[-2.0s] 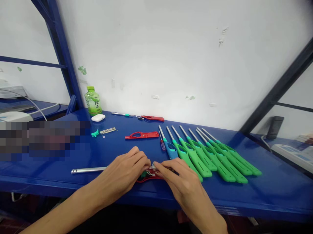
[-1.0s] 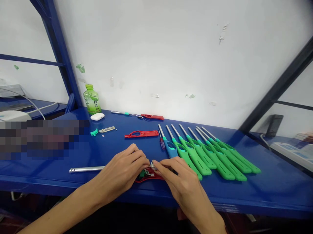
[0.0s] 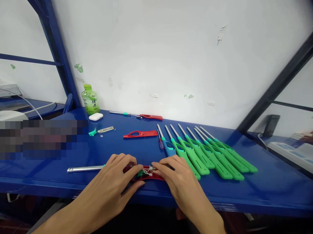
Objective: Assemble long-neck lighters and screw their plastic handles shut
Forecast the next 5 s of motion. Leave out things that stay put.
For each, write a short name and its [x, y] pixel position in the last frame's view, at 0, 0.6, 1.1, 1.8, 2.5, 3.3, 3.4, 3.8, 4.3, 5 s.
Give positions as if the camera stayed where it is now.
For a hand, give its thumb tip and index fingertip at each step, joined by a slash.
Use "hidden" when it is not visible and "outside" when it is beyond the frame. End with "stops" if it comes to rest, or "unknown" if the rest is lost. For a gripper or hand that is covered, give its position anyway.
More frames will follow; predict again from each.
red plastic handle cover: [141, 134] [141, 134] [141, 134] [141, 134] [141, 134] [141, 134] [141, 133] [143, 134] [143, 168] [142, 173]
left hand: [140, 178]/[143, 172] [140, 178]/[147, 171] [130, 173]/[136, 161] [117, 165]/[122, 171] [115, 166]/[132, 168] [111, 168]/[132, 168] [112, 168]/[132, 166] [111, 158]/[120, 144] [113, 162]/[123, 157] [120, 166]/[126, 167]
right hand: [160, 170]/[151, 165] [158, 171]/[151, 169] [158, 171]/[152, 173] [159, 172]/[151, 170] [158, 173]/[152, 172] [150, 137]/[143, 133] [149, 135]/[141, 132] [151, 141]/[138, 133] [145, 175]/[139, 160] [151, 178]/[144, 168]

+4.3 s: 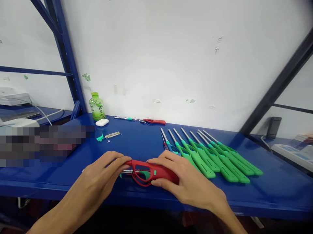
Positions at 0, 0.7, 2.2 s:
left hand: [124, 166]/[132, 161] [130, 170]/[135, 171] [127, 173]/[132, 175]
right hand: [154, 179]/[147, 164] [159, 181]/[152, 172] [158, 182]/[148, 172]

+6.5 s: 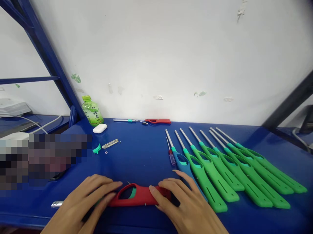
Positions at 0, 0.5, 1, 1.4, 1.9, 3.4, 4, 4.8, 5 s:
red long-neck lighter body: [121, 197] [122, 199] [121, 200] [120, 200] [126, 204] [122, 198] stops
red plastic handle cover: [140, 195] [142, 196] [141, 197] [141, 198] [149, 198] [145, 195] stops
tiny metal screw: [129, 183] [132, 180] [136, 170] [139, 160] [164, 199] [167, 191] [165, 187] hidden hidden
left hand: [111, 192]/[121, 181] [130, 171]/[129, 182] [135, 169]/[135, 177] [135, 157]/[133, 164] [161, 192]/[158, 204] [157, 198]/[162, 191] [159, 197]/[164, 190] [157, 197]/[162, 190] [157, 197]/[161, 190]
right hand: [164, 195]/[150, 188] [165, 195]/[152, 189] [164, 197]/[151, 190] [162, 200]/[154, 187] [175, 205]/[168, 204] [173, 188]/[170, 194] [172, 184]/[168, 190] [174, 196]/[164, 197] [175, 197]/[165, 200]

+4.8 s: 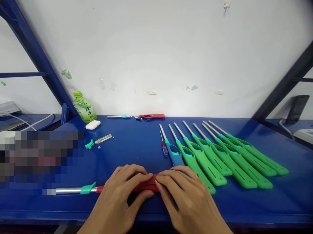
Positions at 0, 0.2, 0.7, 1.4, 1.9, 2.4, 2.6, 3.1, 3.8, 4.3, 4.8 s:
small screwdriver with red and purple handle: [163, 145] [163, 145] [163, 145] [163, 145] [163, 145] [165, 161] [164, 166] [200, 168] [172, 163] [167, 162] [160, 162]
right hand: [164, 182]/[155, 184] [165, 184]/[155, 187] [165, 185]/[158, 189] [168, 181]/[158, 183] [166, 173]/[159, 159] [168, 172]/[162, 171] [169, 172]/[163, 168] [203, 159]/[207, 148] [174, 159]/[172, 151] [171, 158]/[159, 144] [165, 163]/[145, 147]

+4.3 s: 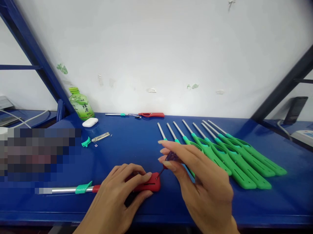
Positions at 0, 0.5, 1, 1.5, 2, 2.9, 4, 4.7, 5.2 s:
small screwdriver with red and purple handle: [167, 163] [160, 163] [161, 163] [165, 163] [162, 163] [162, 166] [161, 163] [161, 163] [163, 164]
right hand: [171, 158]/[159, 143] [165, 163]/[144, 147] [169, 158]/[151, 143] [170, 160]/[153, 143] [156, 160]/[148, 146] [168, 158]/[151, 148] [162, 160]/[149, 147] [165, 160]/[150, 146] [169, 161]/[149, 152]

